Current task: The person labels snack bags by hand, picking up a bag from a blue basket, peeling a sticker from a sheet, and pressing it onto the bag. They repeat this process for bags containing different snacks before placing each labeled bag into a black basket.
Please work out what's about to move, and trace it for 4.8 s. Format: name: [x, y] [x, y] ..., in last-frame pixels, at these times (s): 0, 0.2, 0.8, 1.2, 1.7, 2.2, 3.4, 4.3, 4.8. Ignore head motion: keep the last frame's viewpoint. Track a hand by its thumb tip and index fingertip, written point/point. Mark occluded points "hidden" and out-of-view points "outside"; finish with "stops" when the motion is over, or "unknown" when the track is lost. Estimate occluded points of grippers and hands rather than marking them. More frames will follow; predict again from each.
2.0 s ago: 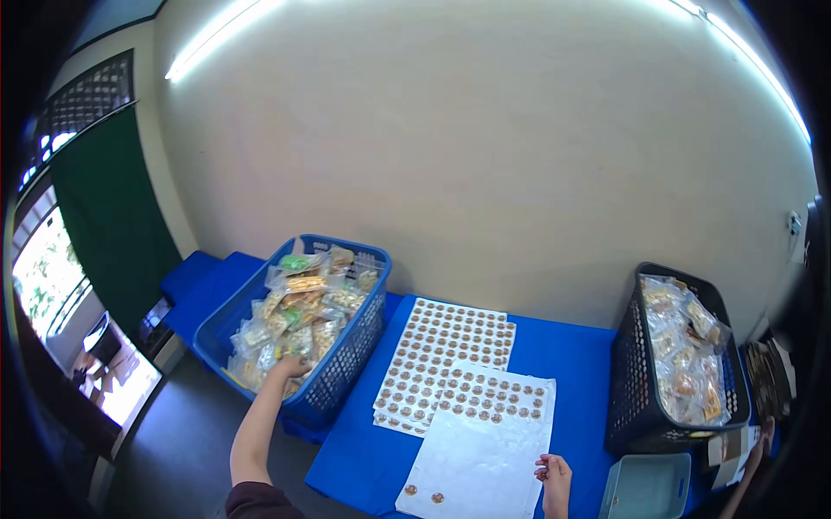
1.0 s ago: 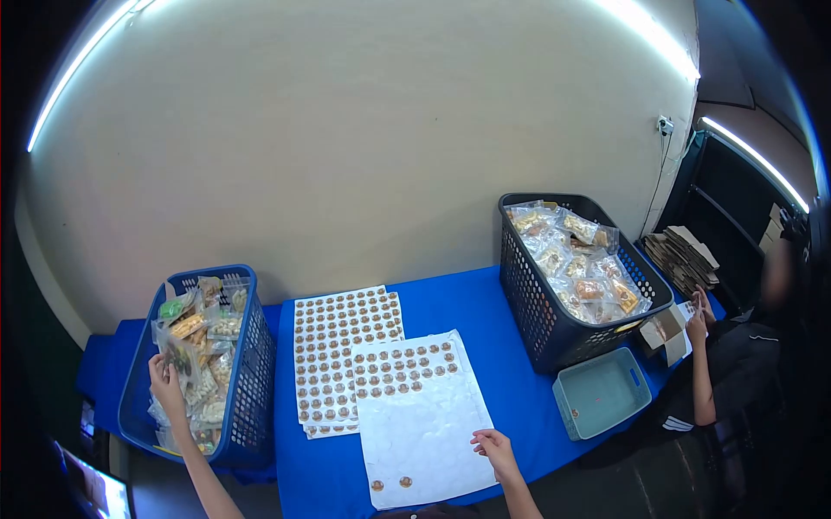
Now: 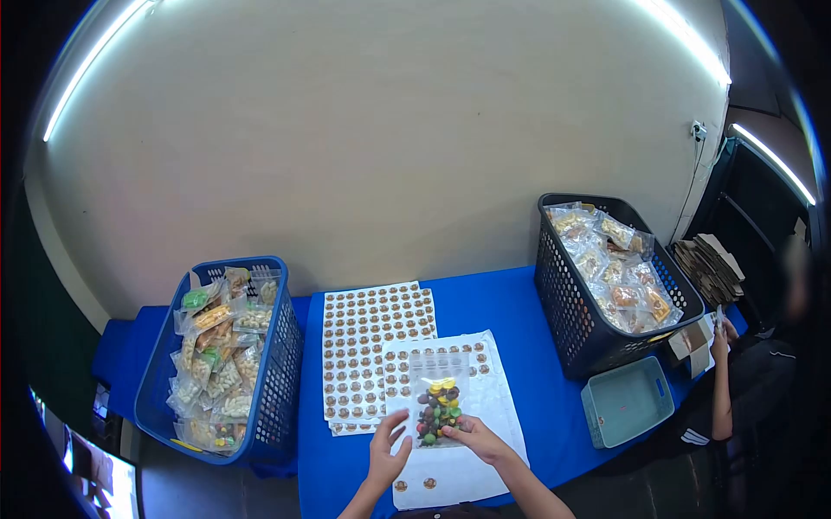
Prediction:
clear bag of colorful candies: [439, 402] [409, 417] [311, 422] [337, 420] [365, 429] [401, 416] [417, 429] stops
round brown sticker: [447, 386] [447, 386] [447, 386] [447, 385] [441, 390] [417, 422] [418, 435] stops
left hand: [412, 438]/[409, 418] [402, 429]/[401, 417] [302, 427]/[312, 423] [332, 424]/[341, 418] [360, 432]/[367, 426] [395, 421]/[404, 417] [421, 441]/[422, 427] [420, 431]/[427, 426] [415, 433]/[420, 428]
right hand: [443, 430]/[434, 424] [412, 451]/[405, 445] [448, 390]/[452, 386] [447, 387]/[451, 384] [442, 388]/[442, 391] [427, 419]/[424, 407] [424, 431]/[441, 398] [428, 440]/[440, 409] [433, 431]/[437, 411]

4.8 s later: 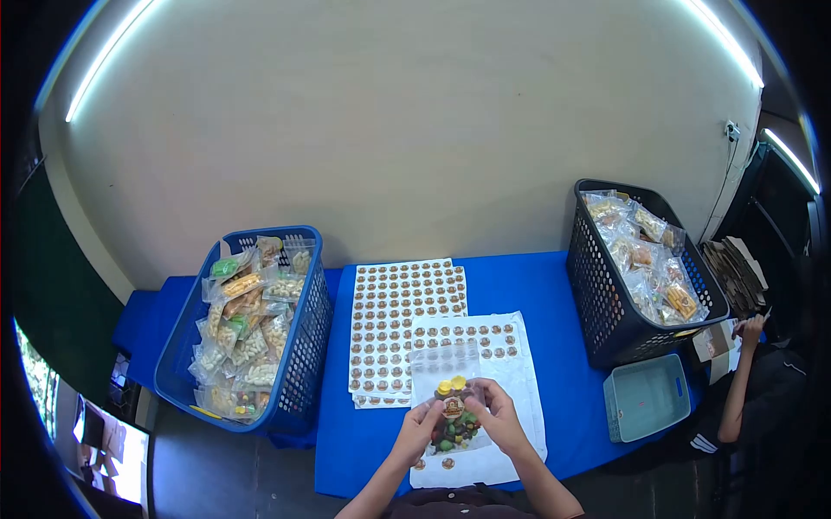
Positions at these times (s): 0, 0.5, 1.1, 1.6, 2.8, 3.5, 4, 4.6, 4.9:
clear bag of colorful candies: [448, 401] [449, 401] [454, 405] [455, 405] [435, 415] [370, 408] [426, 416] [428, 395] [412, 392]
left hand: [444, 407]/[448, 403] [449, 410]/[454, 400] [457, 420]/[458, 403] [447, 414]/[454, 406] [430, 409]/[435, 406] [351, 371]/[354, 377] [420, 396]/[417, 388] [420, 375]/[421, 380] [394, 360]/[398, 366]
right hand: [463, 406]/[468, 386] [465, 409]/[471, 385] [463, 402]/[468, 388] [465, 403]/[470, 384] [454, 417]/[461, 400] [391, 423]/[402, 422] [421, 410]/[434, 389] [435, 411]/[442, 410] [420, 419]/[428, 419]

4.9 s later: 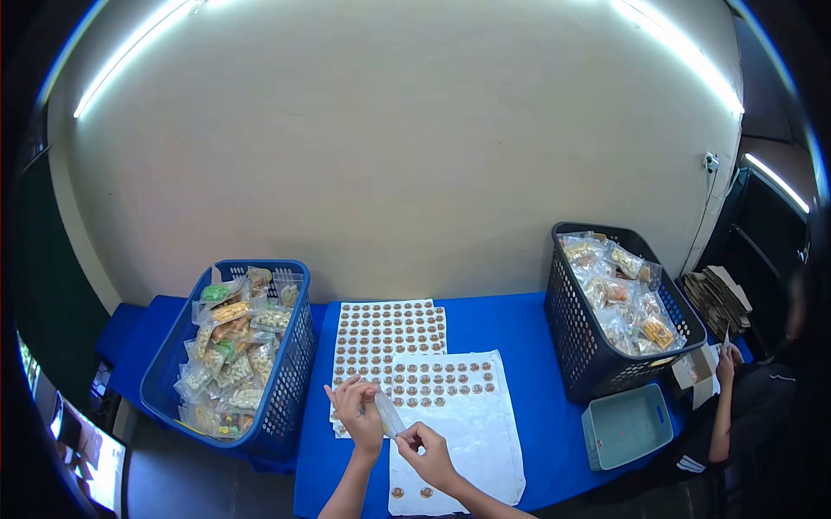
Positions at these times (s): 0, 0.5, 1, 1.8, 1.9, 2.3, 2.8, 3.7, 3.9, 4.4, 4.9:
clear bag of colorful candies: [390, 418] [362, 425] [417, 415] [624, 313] [626, 324] stops
clear bag of pale cashew-like snacks: hidden hidden hidden hidden hidden hidden hidden [270, 323] [273, 318] [327, 305] [424, 455]
round brown sticker: hidden [371, 427] [422, 412] hidden hidden hidden hidden hidden hidden hidden hidden
left hand: [373, 386]/[377, 392] [341, 373]/[348, 382] [369, 390]/[410, 390] [372, 428]/[381, 419] [368, 431]/[376, 421] [327, 415]/[333, 407] [260, 336]/[259, 331] [275, 315]/[280, 320] [260, 312]/[269, 317] [308, 316]/[302, 307] [391, 428]/[402, 421]
right hand: [397, 442]/[404, 442] [439, 446]/[407, 457] [446, 452]/[431, 448] [627, 337]/[613, 333] [629, 335]/[612, 332] [538, 401]/[533, 411] [505, 441]/[501, 438] [499, 451]/[495, 447] [505, 457]/[501, 455] [477, 454]/[474, 451] [464, 444]/[461, 448]

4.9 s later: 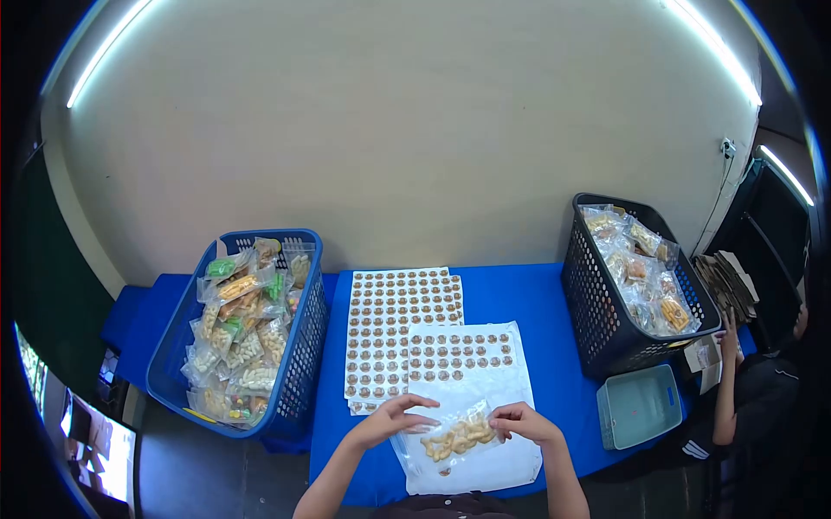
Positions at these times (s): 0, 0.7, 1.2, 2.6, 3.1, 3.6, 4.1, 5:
clear bag of pale cashew-like snacks: [452, 437] [431, 410] [385, 404] [371, 403] [370, 402] [369, 404] [369, 405] [432, 388]
left hand: [419, 411]/[430, 403] [428, 426]/[431, 420] [390, 410]/[396, 411] [380, 410]/[377, 404] [379, 410]/[376, 404] [377, 411]/[375, 406] [377, 412]/[374, 407] [426, 398]/[429, 392]
right hand: [493, 425]/[489, 429] [445, 439]/[442, 441] [441, 400]/[428, 417] [456, 381]/[460, 374] [457, 378]/[459, 372] [456, 380]/[460, 373] [459, 375]/[462, 373] [461, 388]/[457, 384]

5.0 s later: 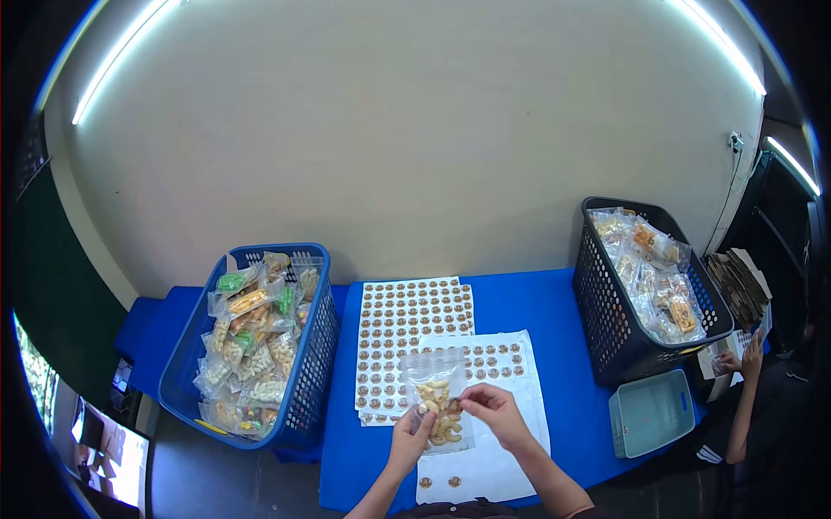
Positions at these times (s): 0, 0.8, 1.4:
clear bag of pale cashew-like snacks: [438, 402] [446, 416] [446, 419]
round brown sticker: [454, 406] [450, 425] [449, 428]
left hand: [431, 413]/[435, 406] [441, 429]/[440, 419] [439, 429]/[440, 423]
right hand: [464, 404]/[461, 400] [460, 425]/[466, 405] [464, 422]/[473, 400]

